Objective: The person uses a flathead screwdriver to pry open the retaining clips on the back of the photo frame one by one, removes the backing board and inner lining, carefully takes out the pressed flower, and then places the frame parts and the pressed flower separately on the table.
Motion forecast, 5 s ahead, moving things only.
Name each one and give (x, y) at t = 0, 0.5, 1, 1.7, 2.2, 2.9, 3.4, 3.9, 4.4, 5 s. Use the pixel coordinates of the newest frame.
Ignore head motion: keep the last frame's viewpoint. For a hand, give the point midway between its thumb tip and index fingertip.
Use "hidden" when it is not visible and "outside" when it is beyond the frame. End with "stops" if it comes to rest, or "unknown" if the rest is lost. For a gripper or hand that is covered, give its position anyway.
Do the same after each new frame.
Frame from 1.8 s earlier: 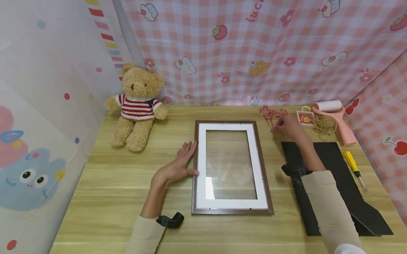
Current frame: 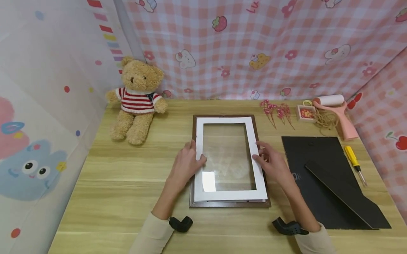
white mat board: (228, 157) (231, 153) (259, 157) (302, 168) (303, 175) stops
left hand: (197, 147) (197, 145) (220, 150) (259, 160) (261, 165) (262, 167) (218, 144) (190, 142) (194, 146) (190, 140)
right hand: (252, 148) (256, 144) (285, 152) (324, 164) (327, 170) (327, 172) (296, 156) (257, 148) (254, 150) (252, 149)

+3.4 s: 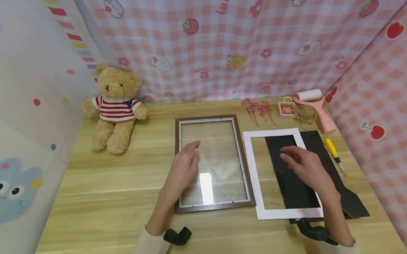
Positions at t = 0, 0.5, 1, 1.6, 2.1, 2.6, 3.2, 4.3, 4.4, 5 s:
left hand: (199, 146) (173, 145) (177, 149) (173, 144) (174, 145) (176, 151) (177, 150) (177, 152) (177, 151) (175, 149)
right hand: (277, 153) (240, 147) (237, 149) (235, 149) (234, 149) (234, 149) (234, 149) (232, 148) stops

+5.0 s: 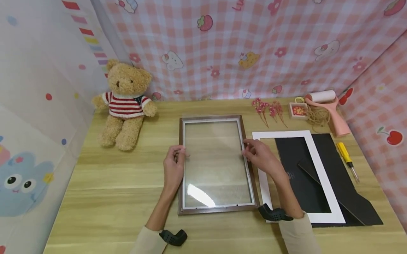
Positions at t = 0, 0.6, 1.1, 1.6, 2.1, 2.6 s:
clear plastic sheet: (215, 162) (210, 158) (189, 165) (144, 192) (122, 203) (120, 202)
left hand: (184, 147) (176, 146) (156, 152) (112, 174) (95, 182) (99, 180)
right hand: (239, 146) (234, 149) (217, 153) (174, 181) (152, 195) (153, 182)

